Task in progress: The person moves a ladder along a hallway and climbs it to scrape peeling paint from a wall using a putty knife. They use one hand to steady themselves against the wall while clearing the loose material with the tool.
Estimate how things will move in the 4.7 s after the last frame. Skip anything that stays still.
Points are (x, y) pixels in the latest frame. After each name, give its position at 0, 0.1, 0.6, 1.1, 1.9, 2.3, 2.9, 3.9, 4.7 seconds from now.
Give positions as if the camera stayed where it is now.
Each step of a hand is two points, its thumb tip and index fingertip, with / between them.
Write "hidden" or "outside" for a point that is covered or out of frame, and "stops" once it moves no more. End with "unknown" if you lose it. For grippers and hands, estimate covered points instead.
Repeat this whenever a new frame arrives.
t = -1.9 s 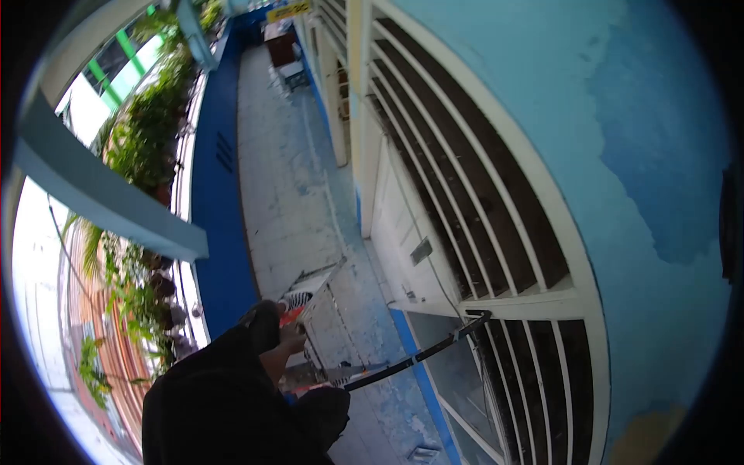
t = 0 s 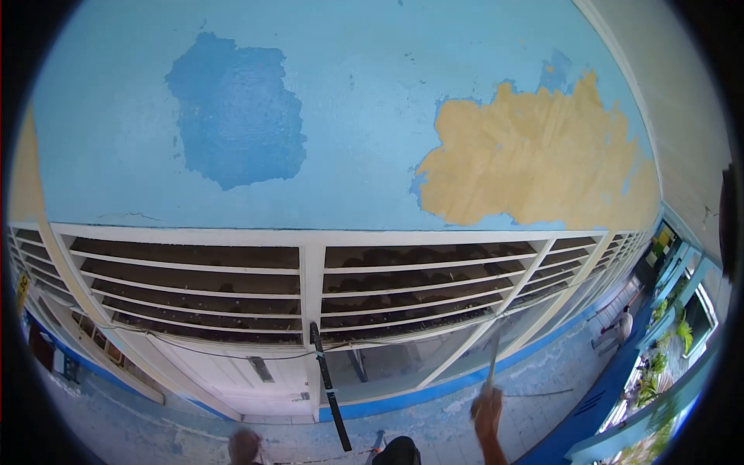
metal putty knife: (492, 370) (505, 306) (444, 199) (456, 172) (472, 92) (464, 114) (481, 126) (464, 139) (518, 64)
left hand: (259, 439)/(256, 439) (243, 390)/(236, 388) (291, 148)/(300, 33) (291, 165)/(297, 34) (291, 165)/(295, 36) unknown
right hand: (486, 394)/(485, 395) (495, 347)/(506, 326) (440, 251)/(453, 214) (451, 226)/(463, 185) (472, 147)/(478, 114) (466, 163)/(470, 128) (489, 175)/(493, 148) (464, 175)/(467, 180) (516, 98)/(519, 109)

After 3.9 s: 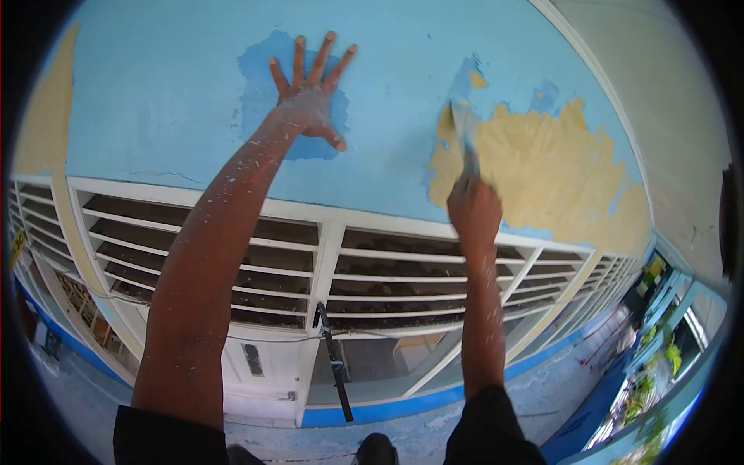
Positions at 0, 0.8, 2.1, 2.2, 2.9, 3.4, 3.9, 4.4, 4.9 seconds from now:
metal putty knife: (467, 142) (511, 89) (483, 153) (485, 146) (490, 81) (491, 72) (487, 81) (495, 96) (507, 128)
right hand: (466, 168)/(468, 174) (508, 114)/(510, 124) (487, 178)/(492, 166) (484, 176)/(489, 165) (490, 113)/(490, 127) (490, 103)/(494, 117) (484, 115)/(488, 121) (490, 130)/(494, 126) (501, 160)/(505, 168)

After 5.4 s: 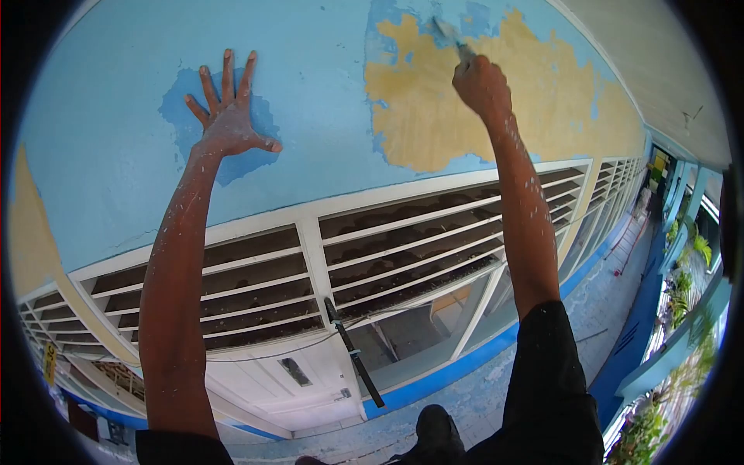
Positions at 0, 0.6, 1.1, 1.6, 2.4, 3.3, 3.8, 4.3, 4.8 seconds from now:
metal putty knife: (456, 43) (429, 55) (412, 55) (401, 43) outside outside (405, 3) (396, 10) (422, 34)
right hand: (459, 67)/(467, 72) (439, 78)/(447, 78) (422, 78)/(427, 69) (416, 65)/(418, 54) (421, 20)/(435, 29) (415, 18)/(432, 28) (418, 30)/(431, 36) (409, 35)/(424, 41) (431, 47)/(444, 53)

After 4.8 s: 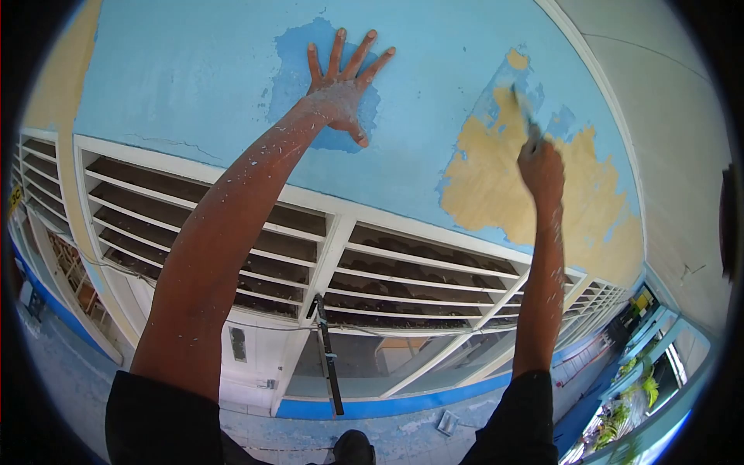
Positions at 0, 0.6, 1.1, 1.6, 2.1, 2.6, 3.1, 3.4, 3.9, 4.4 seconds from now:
metal putty knife: (528, 120) (526, 118) (565, 117) (530, 121) (528, 117) (549, 122) (527, 109) (531, 86) (511, 121) (497, 170)
right hand: (530, 135)/(534, 143) (526, 144)/(531, 153) (577, 134)/(559, 125) (529, 149)/(528, 139) (533, 139)/(532, 134) (544, 148)/(553, 141) (522, 135)/(525, 134) (529, 115)/(530, 114) (505, 158)/(508, 156) (498, 192)/(502, 188)

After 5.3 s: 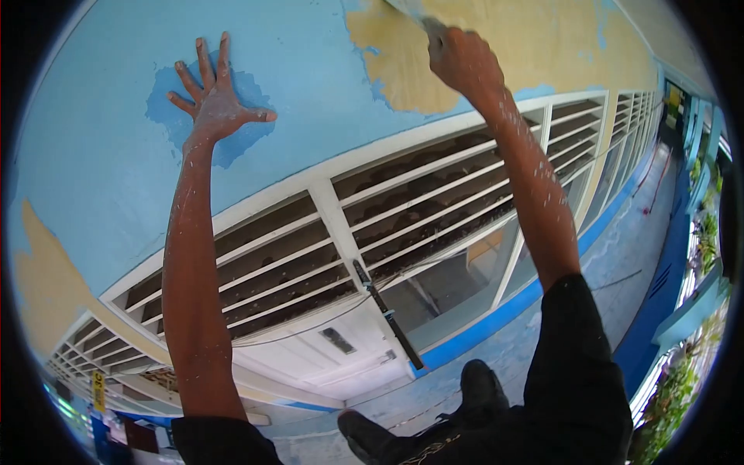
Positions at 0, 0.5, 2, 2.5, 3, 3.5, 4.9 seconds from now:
metal putty knife: (418, 15) (399, 19) outside outside outside outside outside
right hand: (434, 47)/(441, 47) (412, 48)/(418, 44) outside outside outside (485, 2)/(491, 8) outside

